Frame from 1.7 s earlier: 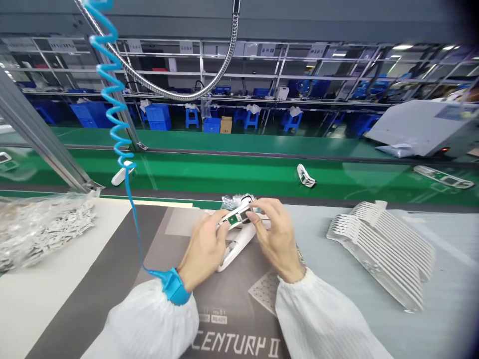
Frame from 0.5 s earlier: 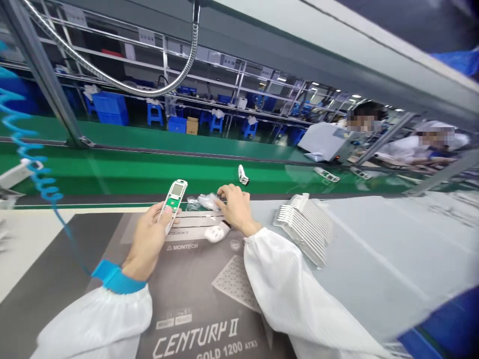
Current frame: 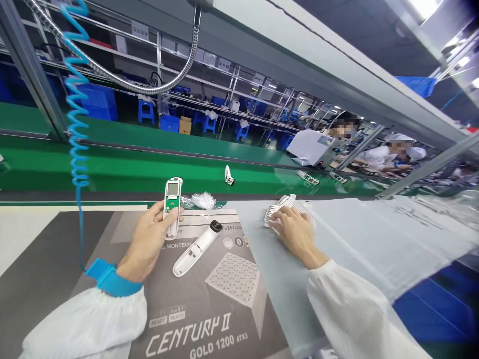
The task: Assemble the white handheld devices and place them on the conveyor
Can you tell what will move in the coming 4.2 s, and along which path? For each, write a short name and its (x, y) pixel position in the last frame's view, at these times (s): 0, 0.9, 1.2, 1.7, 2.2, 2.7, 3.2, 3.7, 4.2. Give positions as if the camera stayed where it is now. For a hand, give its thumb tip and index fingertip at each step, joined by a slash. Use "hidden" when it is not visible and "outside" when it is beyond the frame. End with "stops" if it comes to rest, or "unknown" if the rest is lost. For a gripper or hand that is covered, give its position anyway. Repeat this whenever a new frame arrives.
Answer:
white handheld device body: (173, 204) (199, 204) (224, 217) (196, 217) (186, 209) (139, 165) (106, 170) stops
white handheld device body: (228, 176) (228, 176) (228, 176) (228, 176) (228, 176) (228, 176) (217, 160) (212, 215) (198, 209)
white plastic cover: hidden (201, 205) (221, 223) (197, 218) (186, 207) (139, 165) (106, 170) stops
left hand: (184, 207)/(178, 202) (195, 217)/(198, 205) (217, 235)/(207, 223) (205, 221)/(202, 206) (177, 216)/(169, 214) (145, 167)/(137, 167) (187, 171)/(182, 169) (195, 207)/(187, 199) (194, 221)/(200, 213)
right hand: (273, 218)/(274, 221) (215, 195)/(200, 199) (233, 190)/(221, 208) (202, 208)/(197, 210) (229, 191)/(217, 193) (224, 197)/(219, 199) (227, 193)/(217, 199) (205, 207)/(202, 201) (208, 208)/(205, 207)

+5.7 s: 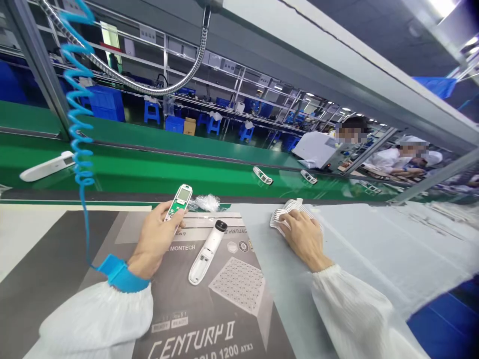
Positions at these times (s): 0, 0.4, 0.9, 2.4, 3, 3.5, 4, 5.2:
white handheld device body: (178, 204) (192, 201) (239, 199) (154, 167) (81, 165) stops
white handheld device body: (207, 252) (207, 252) (207, 252) (207, 252) (203, 226) (204, 219) (176, 208) (195, 208)
white plastic cover: hidden (231, 210) (238, 202) (153, 167) (81, 165) stops
left hand: (190, 207)/(183, 204) (186, 199)/(185, 198) (205, 219)/(204, 207) (157, 175)/(151, 176) (201, 234)/(203, 223) (198, 231)/(206, 216) (182, 213)/(179, 205) (195, 218)/(194, 207)
right hand: (280, 222)/(281, 222) (251, 202)/(249, 199) (225, 202)/(212, 202) (231, 198)/(230, 199) (228, 202)/(226, 202) (210, 215)/(207, 219) (216, 199)/(216, 201) (204, 208)/(200, 207)

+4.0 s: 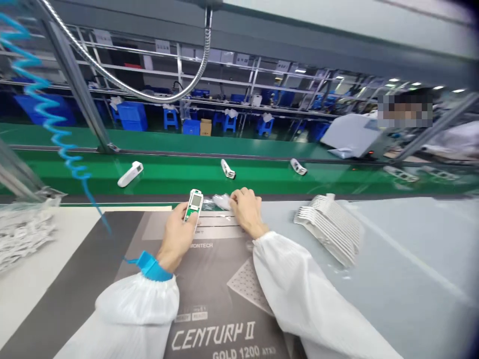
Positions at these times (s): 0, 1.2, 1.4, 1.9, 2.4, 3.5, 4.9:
white handheld device body: (193, 207) (210, 208) (216, 207) (236, 215) (223, 216) (90, 175) (90, 175)
white handheld device body: (228, 170) (228, 170) (228, 170) (228, 170) (228, 170) (178, 164) (193, 203)
white plastic cover: hidden (212, 212) (216, 211) (236, 217) (223, 217) (90, 175) (90, 175)
left hand: (199, 213)/(196, 204) (211, 217)/(210, 206) (215, 219)/(213, 210) (232, 231)/(229, 218) (226, 223)/(221, 205) (185, 169)/(179, 169) (196, 208)/(193, 206)
right hand: (233, 198)/(233, 200) (219, 207)/(216, 206) (221, 212)/(217, 209) (246, 197)/(229, 208) (227, 204)/(218, 210) (230, 202)/(223, 205) (231, 200)/(231, 202)

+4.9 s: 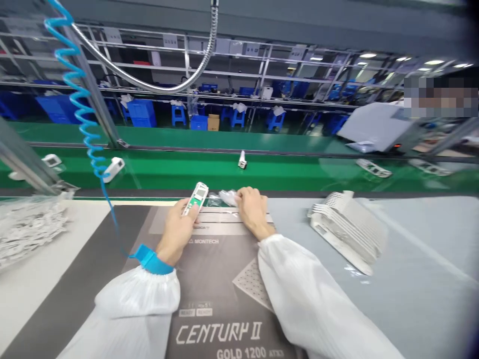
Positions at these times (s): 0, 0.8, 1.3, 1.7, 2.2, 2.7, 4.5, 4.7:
white handheld device body: (196, 199) (202, 200) (225, 203) (236, 207) (231, 210) (225, 211) hidden hidden
white plastic cover: hidden (268, 216) (225, 207) (238, 208) (231, 211) (225, 212) hidden hidden
left hand: (201, 205)/(198, 203) (212, 201)/(206, 197) (220, 215)/(220, 205) (230, 220)/(233, 207) (231, 222)/(222, 209) (225, 222)/(218, 207) unknown
right hand: (237, 197)/(237, 199) (279, 192)/(276, 193) (233, 206)/(229, 201) (251, 192)/(233, 198) (245, 192)/(228, 203) (235, 198)/(225, 202) (244, 196)/(229, 203) (244, 194)/(227, 203)

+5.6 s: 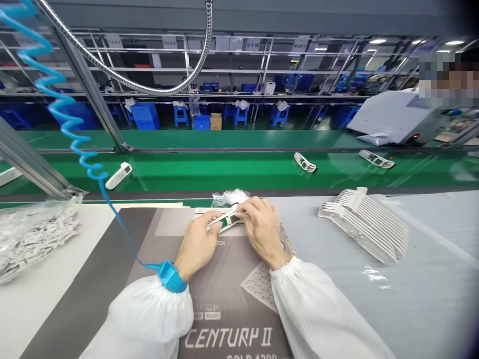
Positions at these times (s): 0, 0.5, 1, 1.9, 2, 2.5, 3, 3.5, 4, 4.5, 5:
white handheld device body: (226, 217) (207, 205) (199, 205) (205, 200) (211, 205) (234, 207) (240, 211) (231, 210) (196, 177) (183, 168) (103, 179)
white plastic cover: hidden hidden (349, 238) (236, 228) (211, 215) (234, 208) (241, 211) (231, 211) (196, 177) (183, 168) (103, 179)
left hand: (220, 221)/(224, 214) (213, 206)/(209, 204) (218, 206)/(214, 206) (213, 202)/(216, 198) (219, 209)/(220, 200) (233, 218)/(235, 208) (236, 222)/(226, 206) (226, 218)/(220, 210) (193, 173)/(191, 184) (181, 180)/(178, 175) (197, 211)/(199, 203)
right hand: (236, 211)/(234, 217) (256, 193)/(255, 194) (331, 208)/(332, 210) (255, 199)/(255, 200) (236, 201)/(235, 201) (250, 194)/(236, 202) (244, 195)/(232, 202) (242, 199)/(230, 204) (238, 200)/(231, 204) (238, 202)/(232, 205) (228, 171)/(228, 168)

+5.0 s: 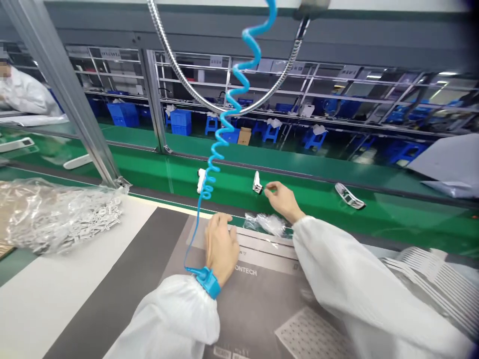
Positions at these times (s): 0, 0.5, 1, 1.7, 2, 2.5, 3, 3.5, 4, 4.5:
white handheld device body: (257, 182) (254, 203) (266, 244) (225, 207) (229, 211) (232, 212) (235, 214) stops
left hand: (231, 228)/(234, 220) (241, 220)/(234, 205) (255, 237)/(257, 240) (235, 207)/(230, 221) (243, 210)/(234, 224) (246, 213)/(235, 226) (249, 214)/(240, 228) (251, 216)/(241, 228) (251, 216)/(241, 230) (249, 215)/(241, 225)
right hand: (265, 191)/(265, 188) (268, 189)/(262, 184) (278, 241)/(280, 247) (381, 259)/(366, 254) (391, 263)/(387, 269) (406, 274)/(397, 264) (409, 261)/(400, 266) (407, 301)/(402, 308) (387, 279)/(389, 296) (421, 288)/(421, 289)

